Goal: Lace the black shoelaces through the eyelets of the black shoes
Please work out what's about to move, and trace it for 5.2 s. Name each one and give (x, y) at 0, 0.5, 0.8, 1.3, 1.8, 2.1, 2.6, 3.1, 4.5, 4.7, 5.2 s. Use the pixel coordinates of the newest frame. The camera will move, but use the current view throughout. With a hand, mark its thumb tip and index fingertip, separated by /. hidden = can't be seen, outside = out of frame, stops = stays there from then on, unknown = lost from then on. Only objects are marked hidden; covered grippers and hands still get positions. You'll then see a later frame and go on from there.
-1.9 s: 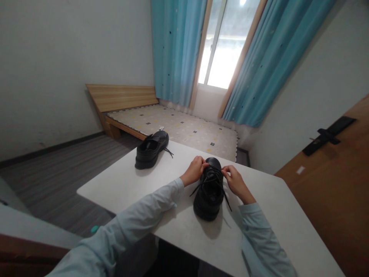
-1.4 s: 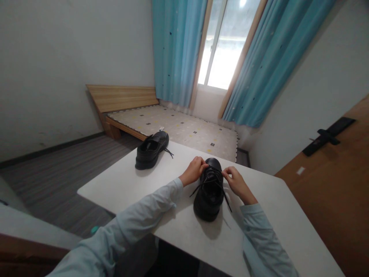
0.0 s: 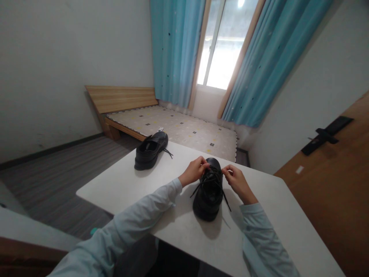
left hand: (208, 165)/(207, 167) (213, 169)/(211, 169) (214, 170)/(211, 169) (208, 166)/(206, 168) (204, 166)/(203, 167) (204, 166)/(202, 168) (206, 167)/(204, 169) (213, 168)/(211, 166) (215, 170)/(212, 170) (214, 170)/(210, 170) (207, 166)/(206, 168)
right hand: (221, 168)/(223, 173) (219, 169)/(222, 171) (217, 170)/(221, 166) (218, 172)/(221, 168) (221, 176)/(222, 171) (220, 176)/(223, 172) (222, 176)/(222, 172) (219, 167)/(222, 170) (219, 168)/(223, 175) (215, 169)/(221, 176) (219, 171)/(226, 177)

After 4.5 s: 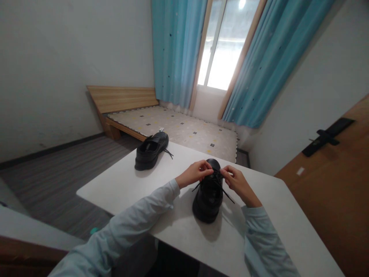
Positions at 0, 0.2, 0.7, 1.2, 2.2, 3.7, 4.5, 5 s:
left hand: (215, 172)/(212, 171) (213, 172)/(210, 172) (207, 167)/(205, 169) (203, 169)/(200, 172) (204, 172)/(201, 173) (212, 180)/(207, 181) (215, 184)/(213, 179) (217, 184)/(214, 178)
right hand: (219, 170)/(223, 177) (214, 171)/(220, 177) (219, 172)/(226, 178) (221, 178)/(229, 183) (221, 177)/(228, 182) (220, 183)/(221, 186) (218, 173)/(217, 174) (218, 171)/(219, 174)

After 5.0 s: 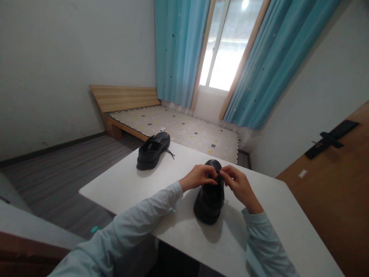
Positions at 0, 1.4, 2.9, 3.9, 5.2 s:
left hand: (218, 185)/(215, 180) (217, 182)/(214, 176) (203, 151)/(203, 157) (212, 175)/(211, 173) (216, 167)/(213, 175)
right hand: (220, 172)/(221, 175) (223, 174)/(225, 178) (241, 165)/(241, 173) (219, 178)/(219, 172) (227, 169)/(224, 179)

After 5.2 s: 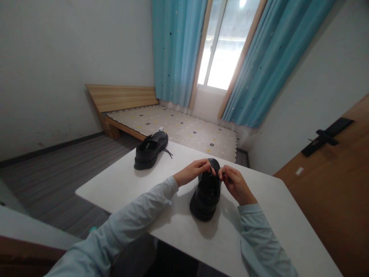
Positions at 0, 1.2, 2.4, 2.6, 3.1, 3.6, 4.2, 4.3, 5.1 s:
left hand: (213, 164)/(210, 172) (211, 160)/(205, 168) (206, 157)/(205, 166) (207, 158)/(206, 165) (215, 167)/(214, 167) (209, 167)/(209, 165) (214, 169)/(210, 173) (215, 171)/(211, 174) (215, 176)/(211, 171)
right hand: (224, 166)/(222, 177) (227, 163)/(229, 176) (229, 165)/(223, 166) (221, 169)/(217, 164) (211, 171)/(207, 170) (214, 168)/(213, 171) (216, 166)/(216, 168) (216, 166)/(216, 168) (217, 167)/(216, 165)

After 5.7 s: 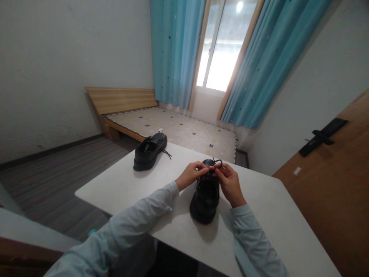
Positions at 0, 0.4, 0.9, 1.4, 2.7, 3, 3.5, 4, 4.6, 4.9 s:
black shoelace: (215, 166) (214, 169) (214, 176) (211, 178) (211, 180) (211, 179) (210, 177) (210, 174) stops
left hand: (210, 169)/(208, 173) (212, 175)/(208, 173) (210, 172)/(206, 156) (207, 176)/(204, 172) (207, 176)/(204, 173) (207, 175)/(204, 173) (207, 176)/(205, 174) (204, 174)/(206, 173) (204, 170)/(207, 171) (209, 172)/(210, 171)
right hand: (215, 169)/(215, 167) (216, 170)/(217, 164) (223, 167)/(224, 163) (214, 182)/(218, 184) (213, 185)/(217, 187) (212, 182)/(212, 188) (215, 179)/(208, 178) (213, 175)/(207, 173) (213, 174)/(208, 173) (211, 174)/(208, 177)

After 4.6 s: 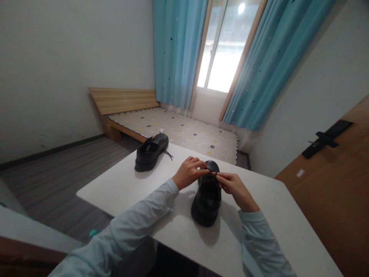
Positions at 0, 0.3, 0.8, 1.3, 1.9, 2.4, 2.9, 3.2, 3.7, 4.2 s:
left hand: (206, 172)/(209, 172) (211, 174)/(212, 173) (212, 176)/(212, 174) (212, 177)/(211, 176) (210, 176)/(211, 176) (209, 175)/(209, 175) (206, 174)/(206, 176) (211, 175)/(208, 176) (209, 174)/(207, 174) (207, 176)/(205, 176)
right hand: (215, 176)/(210, 175) (213, 176)/(210, 179) (213, 178)/(208, 177) (213, 179)/(208, 176) (213, 177)/(212, 177) (215, 177)/(217, 178) (218, 180)/(219, 181) (214, 179)/(220, 185) (218, 179)/(223, 186) (219, 182)/(226, 189)

